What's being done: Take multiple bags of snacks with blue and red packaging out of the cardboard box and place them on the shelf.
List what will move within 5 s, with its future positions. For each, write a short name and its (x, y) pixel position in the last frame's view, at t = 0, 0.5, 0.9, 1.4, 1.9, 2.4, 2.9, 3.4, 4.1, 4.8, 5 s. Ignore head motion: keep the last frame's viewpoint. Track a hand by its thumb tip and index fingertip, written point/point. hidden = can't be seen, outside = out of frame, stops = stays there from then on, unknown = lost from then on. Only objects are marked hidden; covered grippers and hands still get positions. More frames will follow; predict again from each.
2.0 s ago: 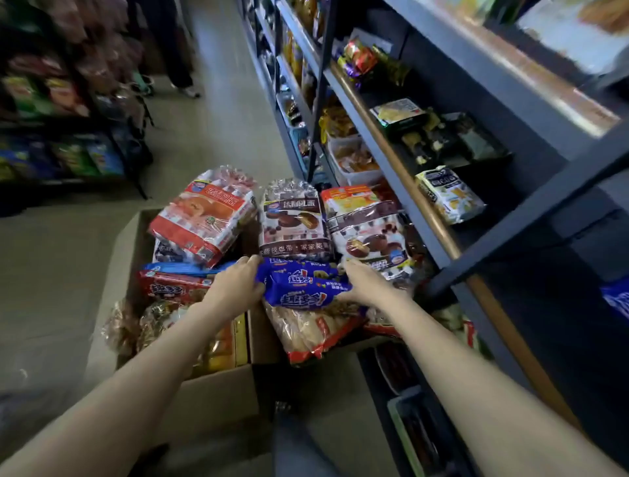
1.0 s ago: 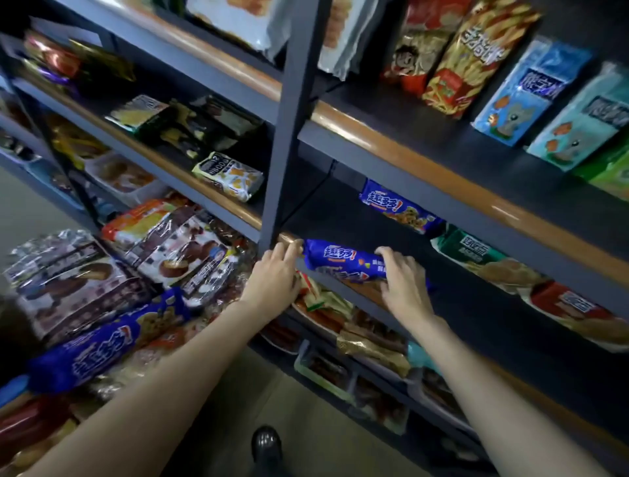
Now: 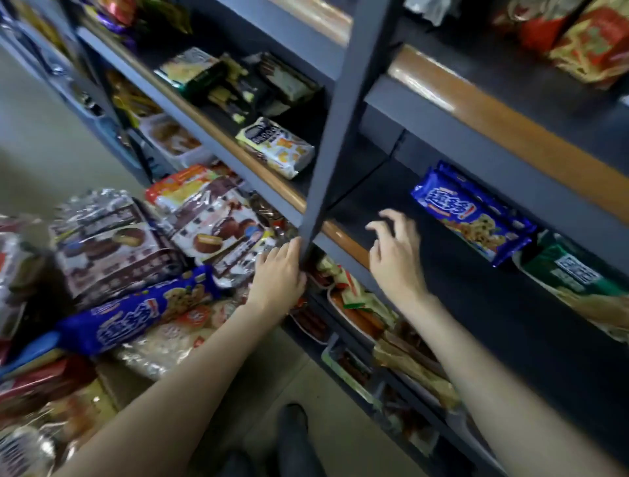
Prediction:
dark blue cookie pack: (140, 313) (134, 314) (150, 301) (442, 241) (456, 228) (454, 222) (452, 216) (451, 211) stops
light blue cookie pack: (30, 354) (30, 354) (30, 354) (30, 354) (30, 354) (30, 354) outside (271, 257) (445, 242) hidden hidden
red cookie pack: (41, 388) (41, 388) (41, 388) (41, 388) (41, 388) (41, 388) (41, 388) (41, 388) (41, 388) outside outside
left hand: (302, 263)/(300, 233) (83, 372)/(60, 334) (118, 350)/(102, 310) (351, 283)/(359, 249) (316, 282)/(312, 252) outside outside (198, 320)/(187, 275) (376, 304)/(369, 269) outside outside
right hand: (382, 245)/(372, 231) (180, 314)/(168, 275) (193, 304)/(197, 272) (476, 268)/(482, 256) (431, 248)/(427, 223) (88, 366)/(79, 335) (49, 368)/(46, 343) (338, 279)/(334, 253) (485, 280)/(510, 261) (116, 385)/(113, 365) (42, 459)/(22, 422)

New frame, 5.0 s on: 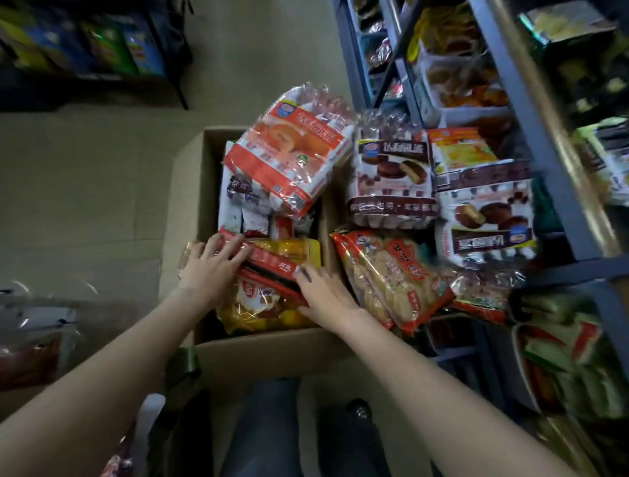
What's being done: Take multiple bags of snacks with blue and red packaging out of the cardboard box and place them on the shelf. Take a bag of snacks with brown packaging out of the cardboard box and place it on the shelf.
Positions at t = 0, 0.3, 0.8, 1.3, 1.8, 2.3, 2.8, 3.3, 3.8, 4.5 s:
red cookie pack: (265, 268) (267, 268) (475, 272) outside outside stops
brown chocolate pie bag: (485, 212) (485, 212) (485, 212) (485, 212) (485, 212) (485, 214) outside hidden hidden hidden
left hand: (237, 277)/(250, 235) (241, 266)/(250, 232) (405, 204)/(408, 213) outside (521, 322)/(517, 289) (437, 215)/(443, 188) outside unknown
right hand: (300, 301)/(295, 266) (291, 294)/(291, 257) (550, 311)/(548, 302) outside outside (510, 281)/(509, 276) outside unknown

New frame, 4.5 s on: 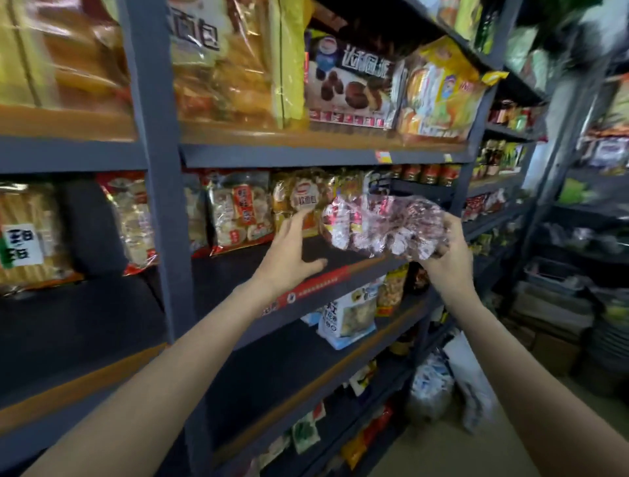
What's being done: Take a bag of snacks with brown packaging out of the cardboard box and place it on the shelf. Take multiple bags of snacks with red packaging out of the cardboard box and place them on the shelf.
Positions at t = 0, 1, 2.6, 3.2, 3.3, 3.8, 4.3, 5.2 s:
brown chocolate pie bag: (383, 226) (400, 194) hidden hidden hidden hidden hidden (391, 193)
left hand: (329, 258)/(314, 205) (385, 194)/(374, 182) unknown
right hand: (409, 245)/(432, 210) (395, 208)/(389, 194) unknown

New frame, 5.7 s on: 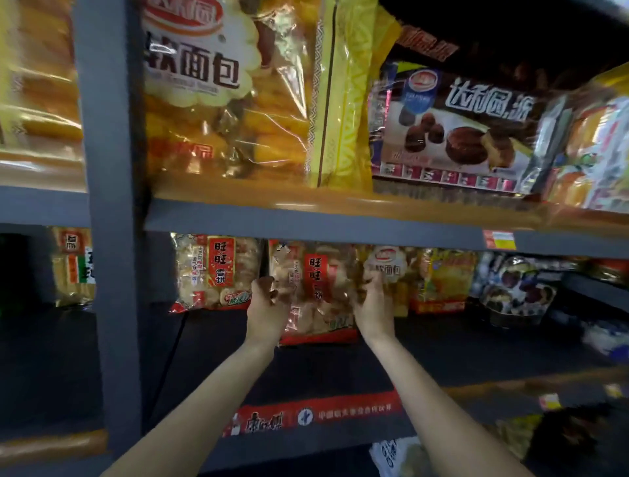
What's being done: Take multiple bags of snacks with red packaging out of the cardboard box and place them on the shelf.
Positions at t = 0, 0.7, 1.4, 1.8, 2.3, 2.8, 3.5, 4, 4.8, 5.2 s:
red rice cracker bag: (314, 292) (320, 276) hidden hidden hidden hidden hidden (286, 272) stops
red rice cracker bag: hidden hidden hidden hidden hidden hidden hidden outside (315, 295) (313, 299)
left hand: (291, 291)/(278, 278) (248, 336)/(252, 315) unknown
right hand: (348, 288)/(364, 271) (299, 300)/(296, 276) unknown

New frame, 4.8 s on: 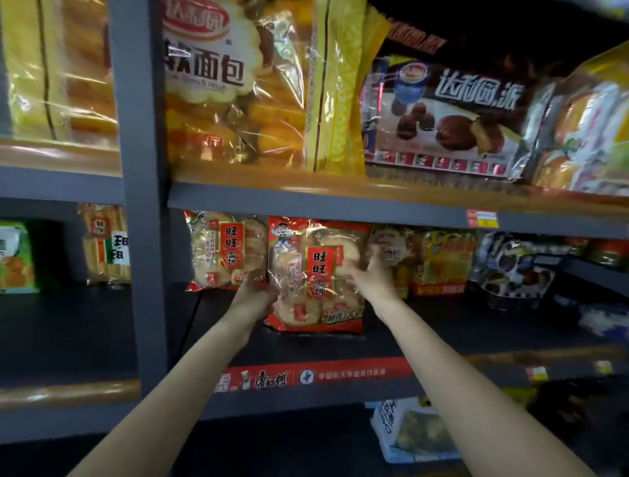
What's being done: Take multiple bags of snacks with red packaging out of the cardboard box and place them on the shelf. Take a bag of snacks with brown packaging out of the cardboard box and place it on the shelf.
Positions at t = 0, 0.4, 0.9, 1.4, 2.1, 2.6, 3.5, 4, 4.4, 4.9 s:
brown chocolate pie bag: hidden hidden hidden hidden hidden hidden outside outside outside (561, 323)
left hand: (286, 288)/(278, 269) (277, 302)/(277, 288) outside unknown
right hand: (340, 259)/(361, 242) (346, 281)/(341, 262) (106, 406)/(85, 416) unknown

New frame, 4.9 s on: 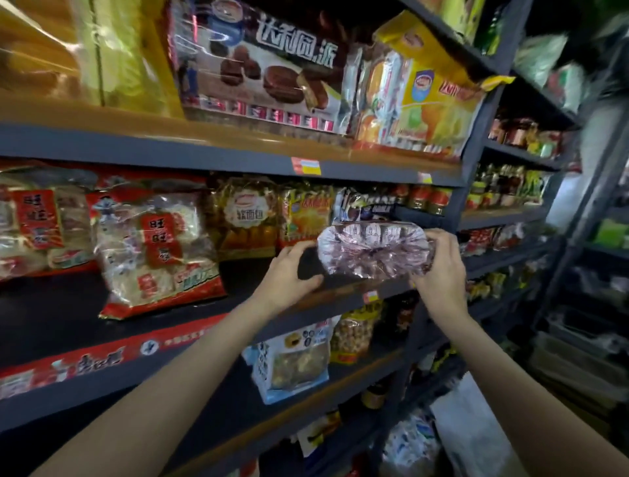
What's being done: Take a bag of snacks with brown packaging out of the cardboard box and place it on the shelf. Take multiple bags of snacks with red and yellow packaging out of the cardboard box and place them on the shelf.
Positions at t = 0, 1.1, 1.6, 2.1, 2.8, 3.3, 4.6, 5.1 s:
brown chocolate pie bag: (375, 251) (389, 225) hidden hidden hidden hidden (241, 238) (241, 238)
red and yellow rice cracker bag: hidden hidden hidden hidden hidden hidden outside (85, 272)
left hand: (323, 274)/(315, 240) (342, 260)/(332, 244) (133, 425)/(133, 403) unknown
right hand: (406, 266)/(421, 235) (378, 241)/(379, 221) (183, 312)/(168, 310) unknown

